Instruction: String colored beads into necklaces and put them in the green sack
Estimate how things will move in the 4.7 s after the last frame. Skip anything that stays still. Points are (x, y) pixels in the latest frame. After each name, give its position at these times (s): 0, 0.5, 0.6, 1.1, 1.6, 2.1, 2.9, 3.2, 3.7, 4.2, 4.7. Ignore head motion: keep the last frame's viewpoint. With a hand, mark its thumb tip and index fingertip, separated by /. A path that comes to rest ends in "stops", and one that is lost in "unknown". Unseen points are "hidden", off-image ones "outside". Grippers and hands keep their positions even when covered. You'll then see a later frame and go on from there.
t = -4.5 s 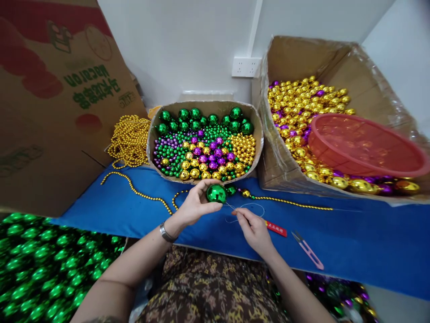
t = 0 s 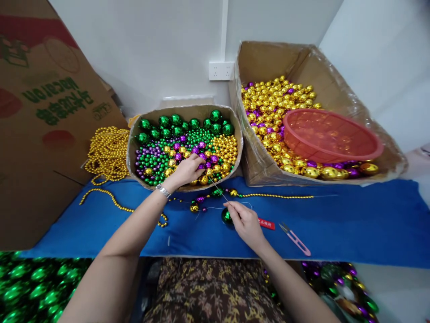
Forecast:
long needle with thread: (219, 190) (216, 194) (217, 196) (216, 201) (210, 195) (212, 199) (210, 199) (213, 198) (208, 202) stops
medium purple bead: (202, 164) (195, 181) (195, 181) (202, 190) (220, 204) (217, 204) (216, 204) (219, 202) (213, 206) stops
medium gold bead: hidden hidden hidden hidden hidden hidden hidden hidden (173, 168) (189, 182) (198, 191)
left hand: (204, 169)/(206, 163) (200, 186)/(201, 174) (199, 185)/(200, 174) (205, 195)/(207, 182) (190, 183)/(193, 176) (164, 174)/(167, 172) (192, 185)/(196, 182) (168, 168)/(168, 165) (170, 164)/(171, 163) (185, 177)/(186, 173) (198, 192)/(195, 184)
right hand: (230, 206)/(223, 205) (231, 210)/(224, 207) (231, 210)/(225, 207) (228, 211)/(221, 207) (229, 212)/(224, 210) (228, 213)/(222, 210) stops

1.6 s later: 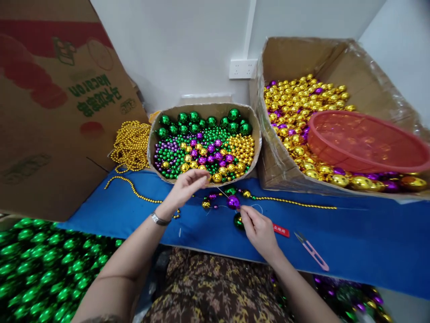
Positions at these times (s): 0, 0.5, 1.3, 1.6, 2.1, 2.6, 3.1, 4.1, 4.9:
small green bead: hidden hidden (208, 182) hidden hidden hidden hidden (224, 200) (230, 199)
medium gold bead: hidden hidden hidden hidden (189, 163) (204, 177) (213, 187) (213, 191) (224, 189)
left hand: (206, 178)/(208, 172) (180, 168)/(182, 167) (208, 181)/(212, 179) (184, 162)/(184, 159) (188, 159)/(188, 158) (201, 172)/(203, 169) (213, 188)/(211, 180) (215, 196)/(214, 183) (172, 163)/(174, 162)

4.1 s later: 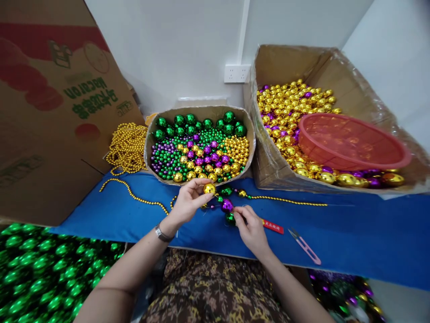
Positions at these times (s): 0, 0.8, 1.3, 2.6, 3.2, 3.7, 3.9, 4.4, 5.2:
large green bead: (230, 219) (230, 219) (230, 219) (229, 211) (237, 203) (230, 212) (223, 210) (208, 206) (191, 201)
long needle with thread: (221, 200) (225, 196) (221, 198) (231, 201) (243, 196) (249, 192) (272, 193) (398, 204) (349, 202)
medium purple bead: (227, 206) (230, 205) (226, 206) (235, 208) hidden hidden hidden (201, 211) (201, 211)
small green bead: (220, 199) (226, 198) (221, 198) hidden hidden hidden hidden (210, 211) (210, 211)
medium gold bead: (210, 190) (220, 188) (214, 190) (229, 200) (242, 214) (241, 225) (254, 220) (218, 213) (218, 213)
small purple bead: hidden hidden (185, 158) (224, 192) (234, 206) (243, 219) (239, 218) (227, 217) (227, 217)
left hand: (212, 194)/(210, 182) (169, 164)/(171, 163) (186, 160)/(187, 158) (226, 195)/(226, 193) (248, 185)/(247, 186) (239, 184)/(243, 179) (252, 245)/(261, 215) (209, 210)/(220, 209) (225, 215)/(228, 212)
right hand: (236, 212)/(231, 212) (234, 212)/(232, 213) (233, 213)/(230, 214) (238, 211)/(239, 207) (242, 204)/(235, 203) (251, 208)/(243, 206) (270, 208)/(259, 205) (415, 198)/(401, 197) (388, 191)/(377, 186)

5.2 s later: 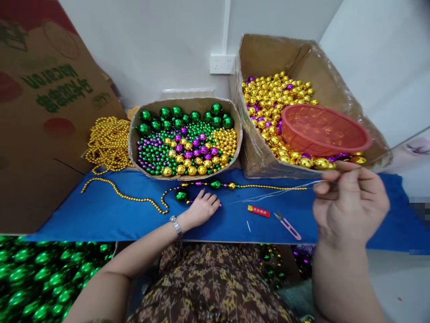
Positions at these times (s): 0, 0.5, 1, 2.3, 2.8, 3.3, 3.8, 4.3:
long needle with thread: (321, 181) (283, 158) (262, 164) (233, 175) (224, 180) (223, 181) (221, 182) (234, 179)
partly strung bead necklace: (167, 191) (188, 185) stops
medium gold bead: hidden hidden hidden hidden (206, 155) (202, 162) (200, 163) (194, 150)
left hand: (216, 206)/(219, 203) (216, 180)/(219, 178) (217, 153)/(218, 151) (225, 160)/(227, 160) (203, 153)/(205, 147) (199, 158)/(203, 154) (197, 158)/(203, 154) (198, 151)/(196, 143)
right hand: (351, 168)/(343, 165) (274, 186)/(266, 182) (262, 192)/(254, 188) (244, 197)/(237, 192) (237, 199)/(231, 195) (237, 199)/(231, 195) (236, 201)/(230, 196) (244, 195)/(239, 191)

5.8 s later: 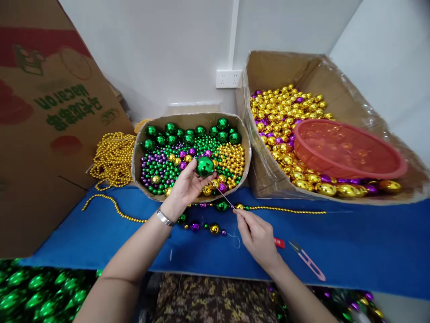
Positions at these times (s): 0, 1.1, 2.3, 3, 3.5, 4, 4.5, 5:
long needle with thread: (225, 197) (231, 209) (226, 205) (229, 213) (227, 217) (225, 220) (228, 223) (231, 207)
large green bead: (204, 167) (217, 197) (200, 195) (200, 204) (208, 208) (208, 210) (212, 214) (235, 213)
left hand: (195, 158)/(203, 161) (215, 197)/(215, 182) (204, 202)/(202, 178) (205, 214)/(204, 188) (213, 214)/(209, 192) (206, 208)/(209, 193) (214, 220)/(213, 197) (231, 174)/(233, 170)
right hand: (239, 217)/(233, 211) (242, 223)/(234, 218) (249, 229)/(241, 222) (250, 227)/(245, 220) (240, 229)/(235, 224) (237, 233)/(230, 226) (236, 233)/(229, 229) (247, 228)/(241, 228)

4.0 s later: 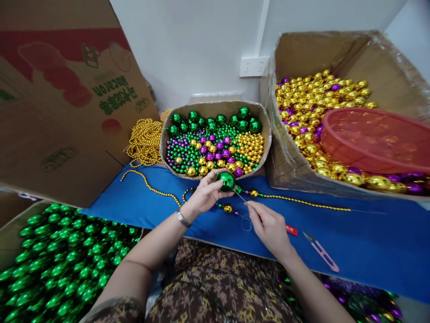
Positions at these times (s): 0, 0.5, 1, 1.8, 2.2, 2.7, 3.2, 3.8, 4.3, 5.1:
long needle with thread: (239, 196) (242, 198) (246, 185) (258, 184) (257, 185) (251, 188) (249, 191) (251, 202) (250, 182) (245, 187)
large green bead: (226, 181) (233, 185) (256, 188) (270, 188) (270, 188) (262, 192) (260, 195) (253, 210) (258, 215) (258, 215)
small gold bead: hidden hidden hidden hidden (243, 162) (237, 167) (234, 170) (249, 210) hidden hidden
medium purple bead: hidden hidden hidden hidden hidden hidden (241, 170) (241, 170) (239, 171) (231, 169)
left hand: (224, 180)/(226, 170) (230, 190)/(230, 173) (248, 157)/(251, 155) (253, 158)/(257, 155) (242, 161)/(242, 158) (237, 164)/(236, 162) (234, 168)/(234, 165) (243, 193)/(243, 193) (239, 172)/(248, 172) (232, 169)/(235, 160)
right hand: (249, 207)/(243, 202) (249, 207)/(242, 203) (260, 204)/(254, 204) (270, 204)/(264, 205) (269, 204)/(263, 205) (264, 206)/(259, 206) (263, 208)/(257, 209) (257, 210)/(254, 204) (259, 201)/(251, 199) (255, 205)/(248, 201)

